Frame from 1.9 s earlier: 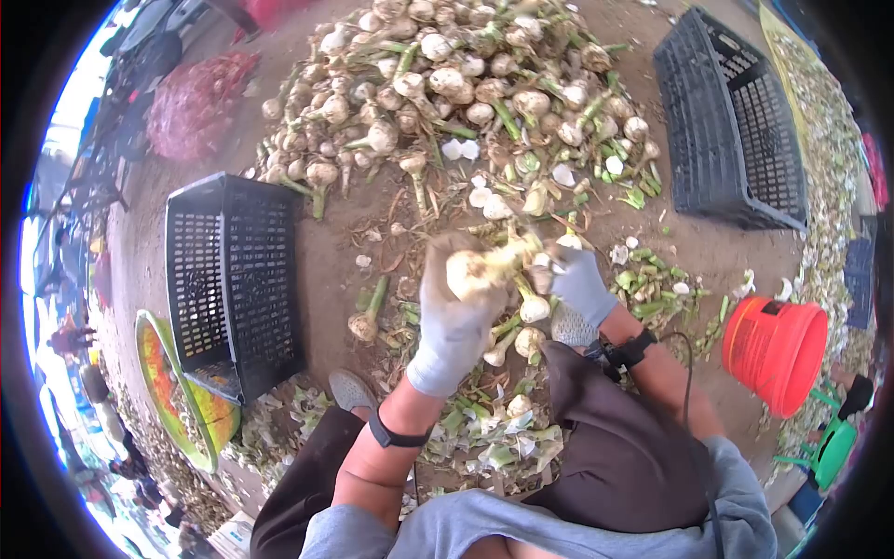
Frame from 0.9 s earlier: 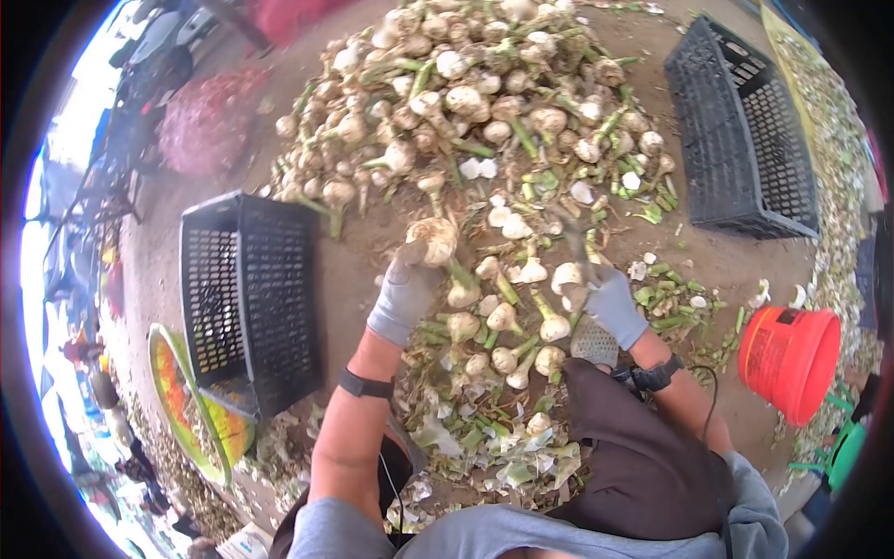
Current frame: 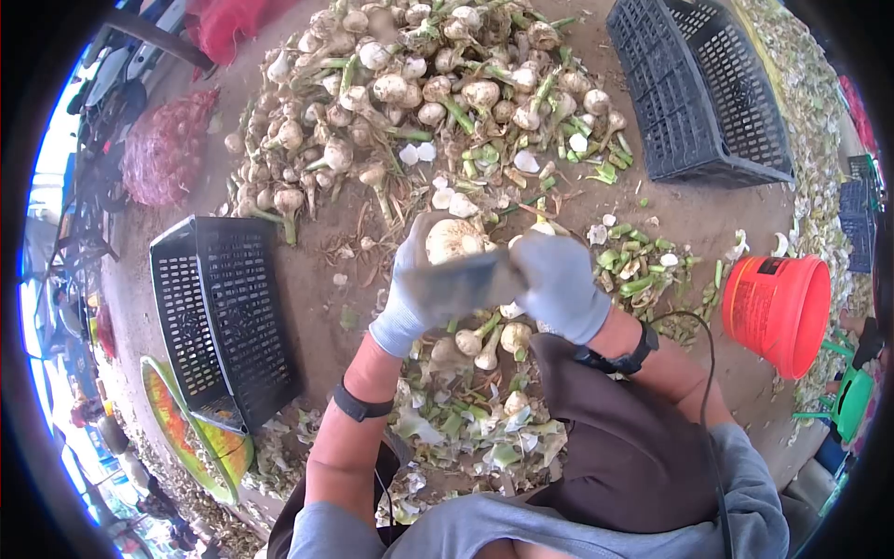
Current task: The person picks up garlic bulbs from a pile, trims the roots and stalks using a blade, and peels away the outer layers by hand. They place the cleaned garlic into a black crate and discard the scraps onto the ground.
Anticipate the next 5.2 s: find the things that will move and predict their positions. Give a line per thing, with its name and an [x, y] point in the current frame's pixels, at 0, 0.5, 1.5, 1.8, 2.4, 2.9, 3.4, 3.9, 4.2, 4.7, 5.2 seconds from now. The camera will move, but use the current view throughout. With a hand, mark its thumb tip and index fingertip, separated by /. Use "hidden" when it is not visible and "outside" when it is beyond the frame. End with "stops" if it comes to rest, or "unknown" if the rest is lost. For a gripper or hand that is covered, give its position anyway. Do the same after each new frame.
wide metal blade: [461, 284] [485, 263] [556, 224] [543, 205] [436, 266] [529, 205] [532, 207] [456, 249] [483, 194] [552, 217] [533, 189]
garlic bulb with green stalk: [455, 243] [462, 254] [486, 303] [437, 268] stops
small garlic bulb: [373, 172] [373, 172] [373, 172] [373, 173] [455, 228] [448, 237] [485, 275] stops
large garlic bulb with green stalk: [338, 154] [338, 154] [338, 154] [338, 154] [338, 154] [338, 154] [322, 170] [445, 214] [461, 240] [437, 244] [495, 226]
small garlic bulb: hidden hidden hidden hidden hidden hidden [301, 173] [301, 173] [301, 173] [301, 173] [324, 185]
left hand: [485, 272]/[463, 228] [491, 275]/[468, 226] [480, 308]/[465, 265] [385, 177]/[349, 173] [479, 243]/[447, 208] [461, 245]/[447, 211] [357, 195]/[337, 156] [465, 239]/[433, 195] [490, 264]/[464, 211] [459, 258]/[424, 220] [335, 190]/[308, 188]
right hand: [507, 277]/[518, 258] [527, 273]/[538, 254] [540, 266]/[540, 248] [536, 247]/[538, 234] [492, 255]/[494, 244] [527, 257]/[536, 251] [527, 249]/[532, 240] [499, 255]/[503, 236] [520, 233]/[523, 217] [510, 251]/[517, 229] [522, 235]/[532, 231]

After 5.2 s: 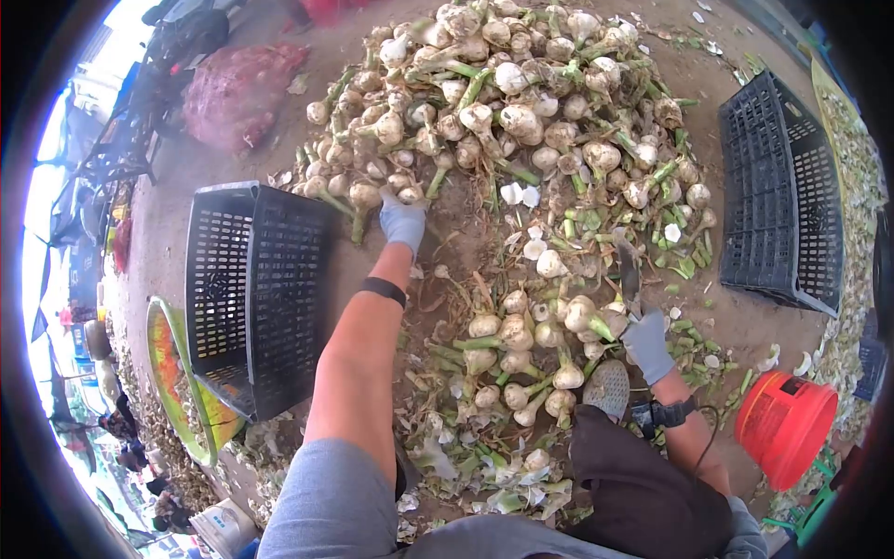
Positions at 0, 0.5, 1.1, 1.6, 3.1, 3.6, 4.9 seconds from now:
wide metal blade: [629, 273] [542, 329] [638, 296] [665, 283] [601, 268] [613, 287] [613, 268]
small garlic bulb: [409, 193] [552, 294] [567, 311] [621, 309] hidden hidden hidden
garlic bulb with green stalk: hidden [450, 170] [450, 170] [450, 170] [581, 342] [598, 373] [592, 326]
white garlic bulb: hidden hidden hidden hidden [442, 166] [442, 166] [602, 307]
left hand: [422, 203]/[392, 191] [571, 315]/[555, 274] [594, 335]/[592, 299] [483, 205]/[440, 203] [591, 358]/[599, 318] [616, 404]/[628, 338] [596, 323]/[591, 287]
right hand: [606, 315]/[614, 312] [590, 341]/[602, 327] [617, 345]/[632, 343] [633, 321]/[643, 320] [614, 307]/[622, 301] [602, 337]/[604, 324] [621, 310]/[631, 299]

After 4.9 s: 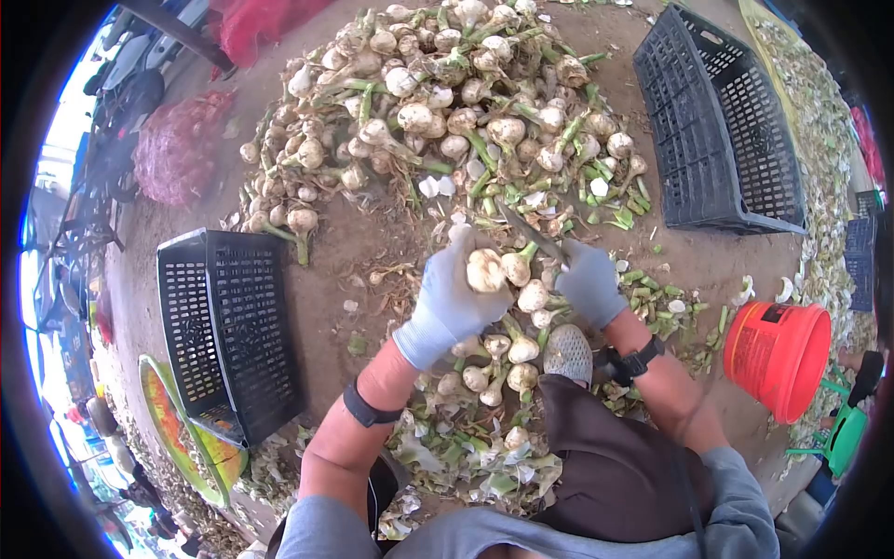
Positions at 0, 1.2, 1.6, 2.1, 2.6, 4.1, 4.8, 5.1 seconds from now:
wide metal blade: [531, 233] [566, 232] [531, 251] [475, 290] [464, 307] [542, 266] [537, 257] [497, 260]
garlic bulb with thick stalk: [302, 219] [294, 215] [390, 251] [444, 258] [471, 263] [497, 337] [552, 342] [552, 342]
dirty garlic bulb: hidden hidden hidden hidden [348, 180] [348, 180] [395, 262] [427, 254]
left hand: [503, 289]/[491, 255] [323, 226]/[285, 205] [399, 268]/[379, 232] [463, 274]/[466, 248] [490, 284]/[463, 233] [467, 385]/[500, 305] [403, 275]/[381, 257] [440, 263]/[425, 237]
right hand: [547, 273]/[557, 260] [551, 280]/[556, 271] [520, 295]/[538, 290] [504, 310]/[516, 290] [519, 311]/[524, 294] [536, 297]/[537, 284] [533, 295]/[544, 284] [513, 292]/[526, 282]

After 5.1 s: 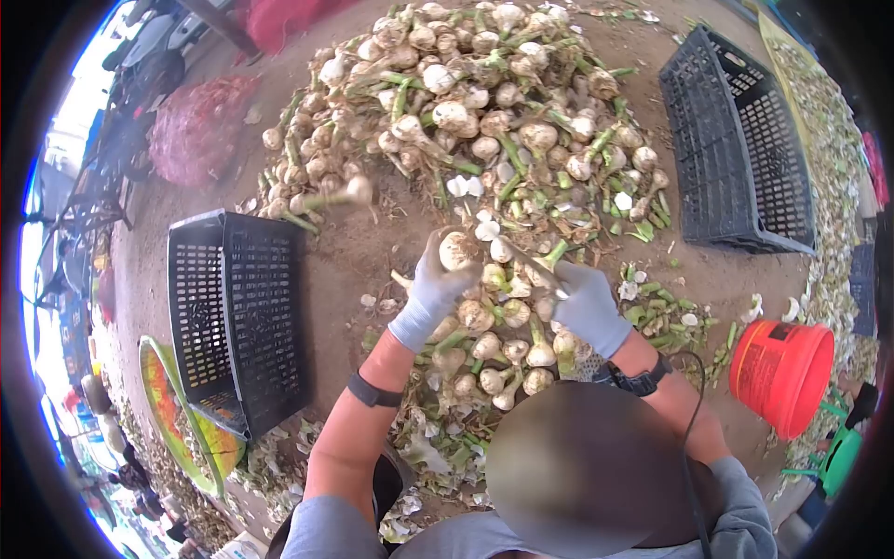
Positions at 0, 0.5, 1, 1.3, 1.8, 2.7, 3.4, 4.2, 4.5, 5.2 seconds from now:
wide metal blade: [528, 261] [487, 306] [566, 267] [585, 249] [548, 242] [591, 226] [606, 213] [574, 218] [484, 264] [567, 241]
dirty garlic bulb: [458, 252] [501, 268] [467, 283] [512, 331] hidden hidden hidden hidden hidden hidden
garlic bulb with long stalk: [359, 189] [359, 189] [359, 189] [359, 189] [373, 272] [514, 299] [500, 266] hidden hidden hidden
small garlic bulb: hidden hidden hidden hidden hidden hidden hidden [436, 202] [492, 231] [544, 281]
left hand: [473, 261]/[456, 235] [524, 297]/[510, 249] [512, 299]/[476, 249] [435, 332]/[422, 279] [365, 274]/[380, 269] [550, 340]/[539, 277] [390, 161]/[401, 168] [445, 213]/[433, 182] [508, 242]/[491, 204] [555, 289]/[540, 258]
right hand: [543, 295]/[555, 286] [536, 299]/[541, 285] [547, 309]/[568, 304] [565, 303]/[571, 296] [534, 293]/[547, 290] [598, 259]/[607, 257] [590, 254]/[593, 251] [562, 260]/[570, 255] [532, 272]/[542, 252] [567, 281]/[575, 278]

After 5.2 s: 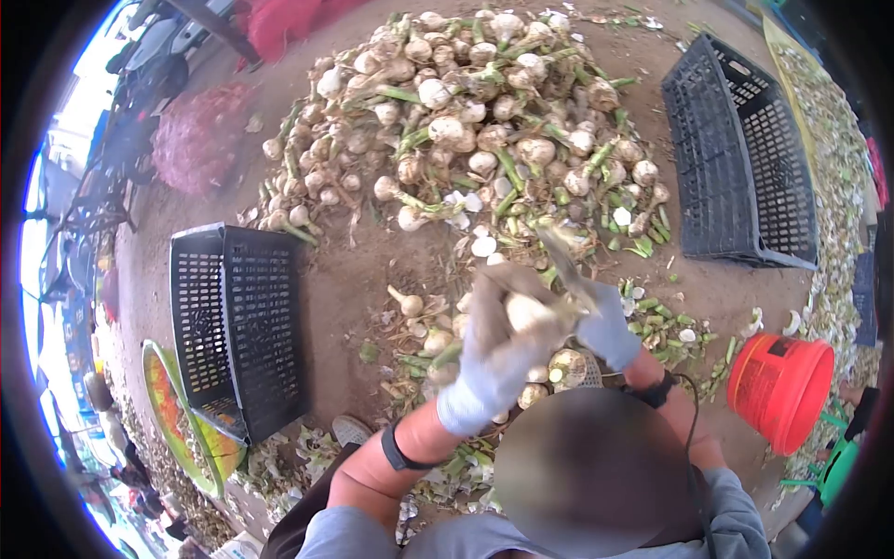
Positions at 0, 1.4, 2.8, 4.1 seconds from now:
wide metal blade: [562, 261] [564, 247] [593, 239] [481, 304]
white garlic bulb: [411, 218] [513, 306] hidden hidden
garlic bulb with green stalk: [386, 187] [386, 187] [389, 189] [501, 272]
left hand: [539, 321]/[526, 289] [520, 319]/[513, 280] [392, 188]/[375, 197] [522, 293]/[508, 260]
right hand: [560, 302]/[569, 299] [573, 280]/[580, 279] [578, 282]/[583, 275] [533, 308]/[539, 289]

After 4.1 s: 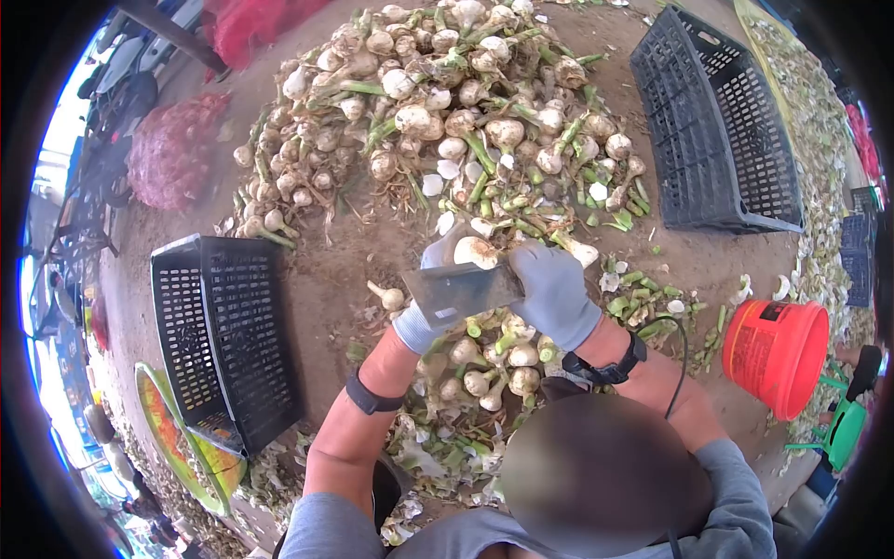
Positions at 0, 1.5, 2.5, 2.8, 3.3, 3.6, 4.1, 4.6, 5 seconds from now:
wide metal blade: [460, 289] [548, 231] [517, 247] [424, 311] [530, 270] [568, 237] [571, 224] [560, 226] [555, 230]
large dirty garlic bulb: [383, 165] [394, 176] [414, 236] [450, 258] [455, 264] [535, 302] [519, 294] stops
left hand: [499, 274]/[483, 241] [397, 186]/[375, 192] [415, 263]/[402, 210] [466, 276]/[447, 235] [466, 293]/[431, 234] [528, 339]/[498, 259] [326, 341]/[322, 330] [350, 177]/[324, 162] [363, 238]/[355, 217]
right hand: [513, 289]/[517, 268] [536, 278]/[547, 268] [515, 287]/[532, 277] [486, 300]/[486, 282] [522, 285]/[539, 280] [562, 281]/[566, 281] [556, 271]/[561, 263] [542, 271]/[554, 265] [541, 274]/[550, 269]

